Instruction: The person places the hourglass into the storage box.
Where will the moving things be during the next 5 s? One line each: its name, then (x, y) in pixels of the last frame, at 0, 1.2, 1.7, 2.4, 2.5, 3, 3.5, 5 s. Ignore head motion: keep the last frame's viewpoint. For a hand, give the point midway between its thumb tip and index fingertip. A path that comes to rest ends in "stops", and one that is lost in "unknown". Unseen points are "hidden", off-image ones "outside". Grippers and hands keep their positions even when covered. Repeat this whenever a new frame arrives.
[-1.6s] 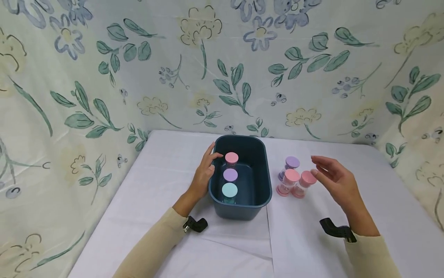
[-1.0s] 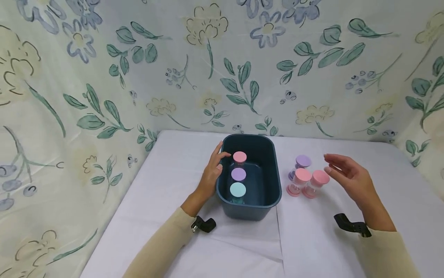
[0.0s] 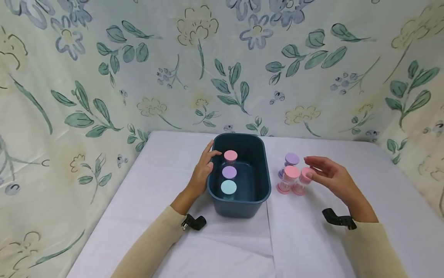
large pink hourglass: (302, 181) (303, 181) (303, 181) (303, 182) (303, 182) (303, 181) (306, 179) (314, 172)
right hand: (312, 167) (310, 174) (310, 174) (310, 175) (310, 175) (310, 175) (313, 171) (323, 163)

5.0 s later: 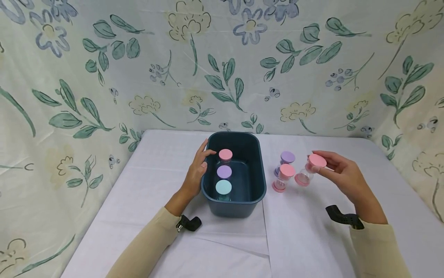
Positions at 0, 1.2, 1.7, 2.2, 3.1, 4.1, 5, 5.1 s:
large pink hourglass: (309, 170) (313, 164) (310, 166) (306, 167) (298, 170) (288, 169) (285, 161) (285, 160)
right hand: (319, 161) (324, 156) (321, 158) (315, 160) (307, 162) (297, 160) (297, 155) (297, 154)

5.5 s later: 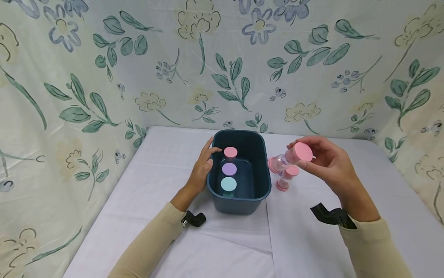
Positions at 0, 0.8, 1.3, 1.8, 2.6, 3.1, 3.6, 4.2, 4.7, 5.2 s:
large pink hourglass: (289, 158) (275, 157) (262, 161) (255, 168) (247, 171) (246, 173) (244, 176) (244, 179) (243, 183) (243, 185)
right hand: (303, 152) (286, 149) (271, 154) (258, 158) (250, 164) (248, 166) (246, 171) (246, 175) (245, 180) (245, 182)

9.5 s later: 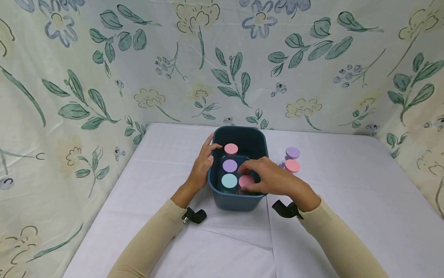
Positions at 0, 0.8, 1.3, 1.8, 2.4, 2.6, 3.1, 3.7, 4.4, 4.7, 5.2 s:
right hand: (244, 182) (247, 175) (249, 172) (252, 165) (261, 163) (264, 162) (273, 161) (281, 159) (291, 158) (293, 157) (296, 157)

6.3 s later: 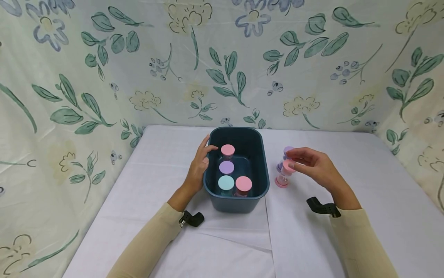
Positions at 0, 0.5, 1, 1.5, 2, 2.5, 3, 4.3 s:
small pink hourglass: (285, 174) (285, 174) (285, 174) (285, 174) (285, 174) (288, 174) (286, 172) (285, 164)

